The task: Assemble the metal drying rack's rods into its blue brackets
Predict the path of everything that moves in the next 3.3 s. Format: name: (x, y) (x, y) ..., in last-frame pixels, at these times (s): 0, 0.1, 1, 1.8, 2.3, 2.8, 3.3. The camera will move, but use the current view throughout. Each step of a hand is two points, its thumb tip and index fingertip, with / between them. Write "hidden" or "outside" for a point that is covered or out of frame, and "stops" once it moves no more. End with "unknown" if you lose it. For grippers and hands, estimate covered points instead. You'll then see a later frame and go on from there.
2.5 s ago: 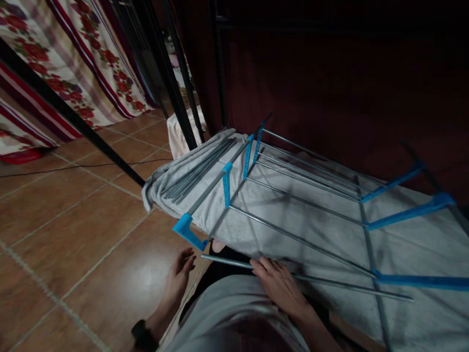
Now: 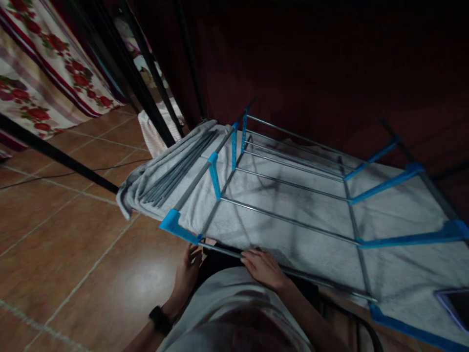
silver metal rod: (282, 269) (278, 268) (268, 255) (270, 257) stops
left hand: (199, 253)/(199, 246) (198, 262)/(198, 258) (347, 289)/(359, 284) (369, 307)/(377, 309) (370, 304)/(374, 305) (370, 307)/(367, 305) (369, 310)/(369, 314)
right hand: (243, 259)/(239, 261) (243, 260)/(240, 256) (382, 333)/(391, 324) (381, 317)/(370, 309) (380, 315)/(370, 308) (380, 316)/(370, 310) (377, 319)/(369, 304)

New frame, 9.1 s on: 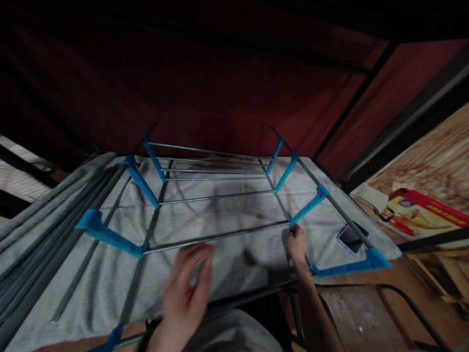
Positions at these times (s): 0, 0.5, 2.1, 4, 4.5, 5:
left hand: (212, 236)/(208, 233) (241, 238)/(241, 238) (133, 243)/(151, 246) unknown
right hand: (290, 233)/(291, 226) (273, 232)/(271, 225) (211, 244)/(213, 244) (209, 243)/(216, 240) (212, 237)/(215, 239) (252, 197)/(248, 193)

